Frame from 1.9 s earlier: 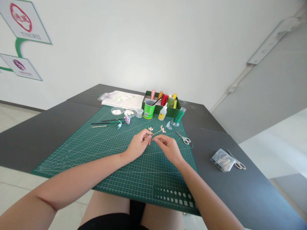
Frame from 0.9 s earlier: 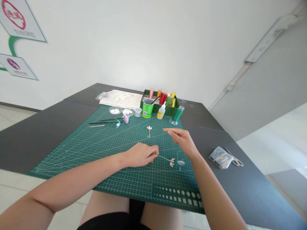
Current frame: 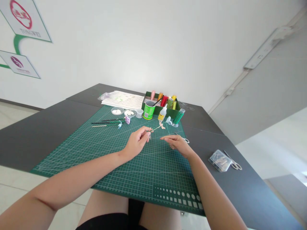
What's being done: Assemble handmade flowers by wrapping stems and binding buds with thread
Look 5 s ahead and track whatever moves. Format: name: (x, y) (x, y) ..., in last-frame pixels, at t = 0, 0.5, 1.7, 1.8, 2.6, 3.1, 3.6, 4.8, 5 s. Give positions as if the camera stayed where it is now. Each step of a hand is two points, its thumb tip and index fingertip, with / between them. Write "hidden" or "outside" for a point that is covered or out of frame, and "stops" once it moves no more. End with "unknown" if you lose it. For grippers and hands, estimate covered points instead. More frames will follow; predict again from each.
handmade flower stem with pink and blue blossoms: (160, 127) (151, 118) (162, 131) (162, 131) (158, 128) (167, 152) (173, 163) (151, 120) (154, 121)
thin green thread strand: (164, 133) (165, 130) hidden hidden hidden hidden (162, 142) (162, 129) hidden
left hand: (150, 132)/(152, 133) (146, 127)/(147, 128) (155, 138)/(155, 140) (155, 138)/(155, 140) (149, 134)/(149, 138) (154, 148)/(154, 150) (158, 156)/(157, 159) (146, 127)/(145, 129) (148, 129)/(147, 131)
right hand: (164, 139)/(160, 140) (184, 130)/(183, 134) (155, 135)/(153, 137) (155, 136)/(153, 138) (155, 143)/(151, 143) (163, 140)/(159, 139) (168, 135)/(163, 134) (181, 130)/(178, 131) (184, 129)/(181, 127)

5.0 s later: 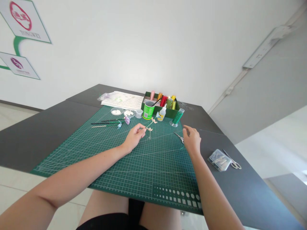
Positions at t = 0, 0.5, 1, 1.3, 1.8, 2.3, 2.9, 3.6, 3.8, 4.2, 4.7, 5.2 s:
handmade flower stem with pink and blue blossoms: (153, 121) (158, 129) (160, 133) (166, 151) (169, 164) (164, 136) (152, 123) (158, 128) (158, 129) (155, 127) (155, 143) (167, 157)
thin green thread strand: hidden hidden hidden hidden (161, 142) (161, 137) (160, 131) hidden hidden hidden hidden hidden
left hand: (147, 129)/(146, 131) (151, 134)/(149, 137) (151, 137)/(150, 140) (153, 149)/(153, 151) (157, 159)/(155, 161) (153, 139)/(151, 142) (147, 131)/(146, 132) (152, 135)/(151, 136) (152, 135)/(150, 136) (149, 133)/(148, 136) (152, 144)/(152, 145) (155, 154)/(154, 157)
right hand: (183, 129)/(181, 127) (152, 138)/(149, 132) (155, 142)/(152, 144) (164, 140)/(160, 141) (167, 134)/(163, 132) (161, 142)/(158, 142) (177, 130)/(174, 133) (153, 140)/(150, 133) (153, 139)/(150, 135) (155, 141)/(153, 144) (162, 139)/(158, 142) (169, 136)/(163, 134)

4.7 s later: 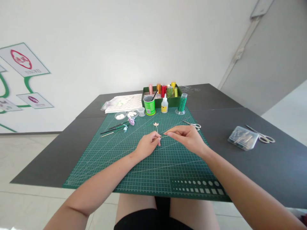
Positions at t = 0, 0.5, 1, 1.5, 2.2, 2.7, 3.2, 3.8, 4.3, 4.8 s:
handmade flower stem with pink and blue blossoms: (164, 137) (179, 148) (183, 152) (182, 145) (159, 120) (164, 123) (161, 122) (177, 146) (184, 154) (173, 132)
thin green thread strand: hidden hidden (168, 133) (168, 128) (168, 123) hidden hidden hidden (168, 133) (164, 131)
left hand: (160, 139)/(161, 140) (166, 148)/(165, 151) (170, 151)/(169, 154) (167, 145)/(166, 146) (153, 127)/(154, 128) (159, 131)/(159, 132) (156, 130)/(156, 130) (164, 145)/(164, 147) (169, 152)/(169, 154) (161, 135)/(159, 138)
right hand: (166, 133)/(164, 136) (173, 127)/(167, 127) (174, 124)/(168, 122) (173, 125)/(169, 125) (182, 119)/(181, 119) (160, 134)/(156, 120) (161, 134)/(159, 137) (172, 127)/(168, 129) (173, 124)/(170, 124) (170, 133)/(169, 135)

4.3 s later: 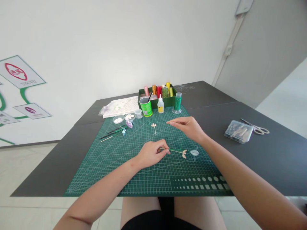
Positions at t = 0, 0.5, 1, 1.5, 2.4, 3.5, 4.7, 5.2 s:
handmade flower stem with pink and blue blossoms: (182, 153) (169, 131) (152, 119) (149, 119) (157, 123) (185, 150) (155, 121) (161, 125)
thin green thread strand: (165, 133) (161, 131) (157, 130) (167, 120) hidden hidden (167, 122) hidden
left hand: (167, 151)/(167, 153) (158, 136)/(157, 138) (146, 128)/(147, 128) (145, 127)/(145, 127) (152, 131)/(153, 131) (168, 149)/(169, 147) (150, 129)/(151, 128) (155, 132)/(155, 132)
right hand: (169, 123)/(166, 124) (167, 133)/(167, 135) (168, 131)/(166, 133) (189, 113)/(186, 115) (159, 135)/(156, 135) (169, 125)/(165, 126) (185, 119)/(180, 117) (155, 135)/(154, 133)

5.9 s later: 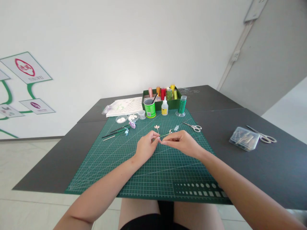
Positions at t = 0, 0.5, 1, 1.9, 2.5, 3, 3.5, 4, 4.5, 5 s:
handmade flower stem with pink and blue blossoms: (169, 133) (183, 153) (186, 158) (163, 126) (164, 127) (161, 125) (165, 141) (183, 154) (184, 149) (162, 125)
left hand: (158, 138)/(160, 138) (168, 151)/(170, 152) (170, 153)/(171, 154) (158, 133)/(157, 133) (160, 134)/(158, 134) (156, 132)/(155, 131) (161, 142)/(163, 143) (168, 152)/(171, 154) (169, 149)/(170, 149) (157, 132)/(156, 133)
right hand: (162, 142)/(162, 147) (175, 124)/(169, 125) (174, 129)/(169, 130) (181, 120)/(180, 122) (160, 136)/(156, 127) (165, 136)/(161, 137) (168, 140)/(167, 143) (171, 132)/(167, 132) (172, 134)/(169, 134) (176, 129)/(172, 132)

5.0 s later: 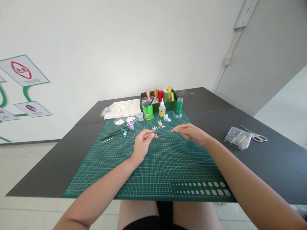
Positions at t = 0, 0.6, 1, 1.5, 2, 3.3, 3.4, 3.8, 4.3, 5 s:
handmade flower stem with pink and blue blossoms: (160, 126) (158, 125) (162, 127) (162, 129) (177, 147) (185, 157) (186, 157) (170, 134) (153, 122) (159, 125)
thin green thread strand: (163, 132) hidden hidden hidden hidden (168, 138) (168, 139) (167, 133) (166, 128) hidden
left hand: (155, 133)/(154, 134) (154, 133)/(154, 133) (157, 134)/(157, 135) (155, 136)/(155, 135) (163, 146)/(165, 146) (171, 152)/(171, 154) (171, 152)/(171, 154) (160, 138)/(162, 138) (150, 130)/(150, 130) (154, 133)/(154, 132)
right hand: (173, 130)/(170, 133) (176, 126)/(173, 125) (161, 138)/(155, 133) (163, 141)/(162, 146) (169, 132)/(165, 134) (173, 128)/(170, 129) (172, 129)/(169, 130) (169, 134)/(169, 135) (182, 126)/(182, 129) (177, 124)/(170, 120)

